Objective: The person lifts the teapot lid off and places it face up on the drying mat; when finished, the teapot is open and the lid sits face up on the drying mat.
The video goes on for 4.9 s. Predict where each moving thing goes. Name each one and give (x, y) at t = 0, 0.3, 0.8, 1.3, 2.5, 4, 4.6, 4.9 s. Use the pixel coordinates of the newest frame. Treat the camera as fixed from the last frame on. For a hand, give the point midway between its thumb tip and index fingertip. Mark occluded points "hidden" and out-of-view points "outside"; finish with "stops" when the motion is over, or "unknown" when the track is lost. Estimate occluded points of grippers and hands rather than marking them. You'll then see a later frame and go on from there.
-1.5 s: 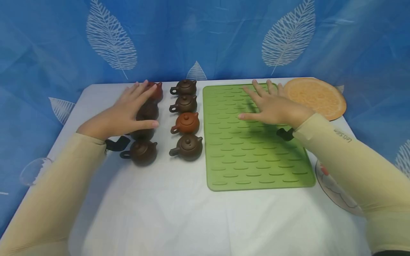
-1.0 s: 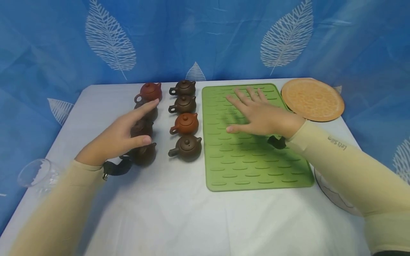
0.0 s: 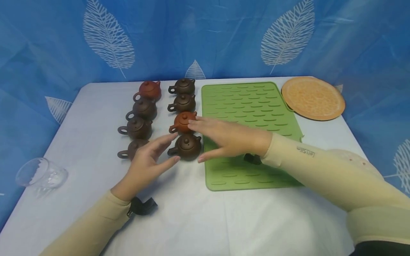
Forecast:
dark brown teapot lid: (187, 143) (187, 143) (187, 143) (186, 143) (187, 142) (189, 138) (193, 127) (199, 122)
right hand: (194, 143) (190, 147) (189, 145) (185, 143) (183, 141) (186, 135) (190, 124) (198, 122)

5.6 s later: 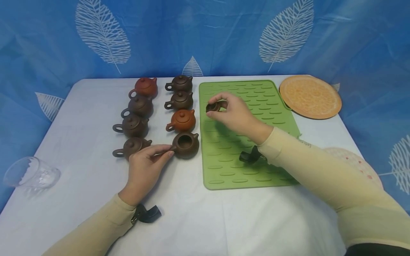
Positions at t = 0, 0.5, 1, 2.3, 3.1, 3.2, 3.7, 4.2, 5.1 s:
dark brown teapot lid: (213, 108) (221, 105) (241, 90) (266, 89) stops
right hand: (209, 109) (218, 104) (239, 90) (264, 87) (262, 89) (262, 89) (265, 89) (266, 88) (262, 83)

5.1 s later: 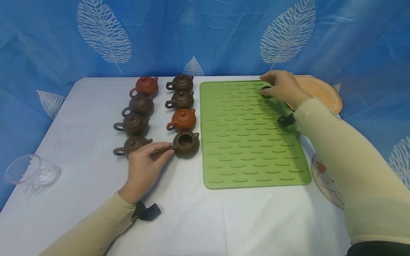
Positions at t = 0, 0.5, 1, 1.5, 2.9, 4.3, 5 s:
left hand: (173, 149) (171, 148) (162, 139) (163, 126) (172, 124) stops
right hand: (263, 84) (249, 84) (230, 94) (209, 108) (186, 112) (182, 115) (182, 114)

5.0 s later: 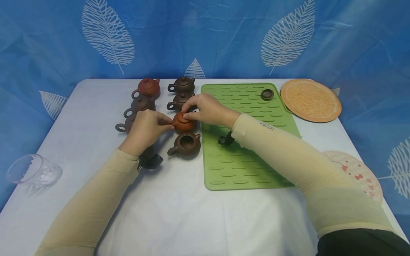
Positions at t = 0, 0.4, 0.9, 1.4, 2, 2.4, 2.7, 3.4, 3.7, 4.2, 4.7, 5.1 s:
orange clay teapot lid: (185, 116) (185, 116) (185, 114) (187, 112) (189, 110) (189, 107) (191, 107) (197, 105) (200, 103) (209, 97) (226, 93) (243, 87)
right hand: (184, 115) (184, 114) (185, 111) (188, 110) (189, 106) (189, 105) (192, 107) (196, 106) (197, 103) (208, 96) (225, 91) (243, 86)

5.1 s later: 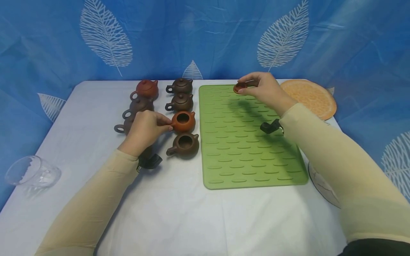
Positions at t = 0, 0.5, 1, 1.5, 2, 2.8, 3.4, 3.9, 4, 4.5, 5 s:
orange clay teapot lid: (240, 87) (255, 91) (263, 96) (266, 104) stops
right hand: (239, 86) (254, 89) (263, 94) (266, 101) (266, 103) (266, 102) (269, 97) (269, 93) (267, 93) (249, 92) (230, 93)

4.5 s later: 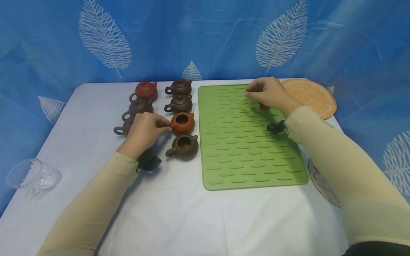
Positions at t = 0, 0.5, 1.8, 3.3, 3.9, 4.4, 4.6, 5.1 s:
left hand: (171, 127) (171, 128) (162, 106) (170, 108) stops
right hand: (247, 92) (228, 94) (196, 94) (182, 96) (177, 98) stops

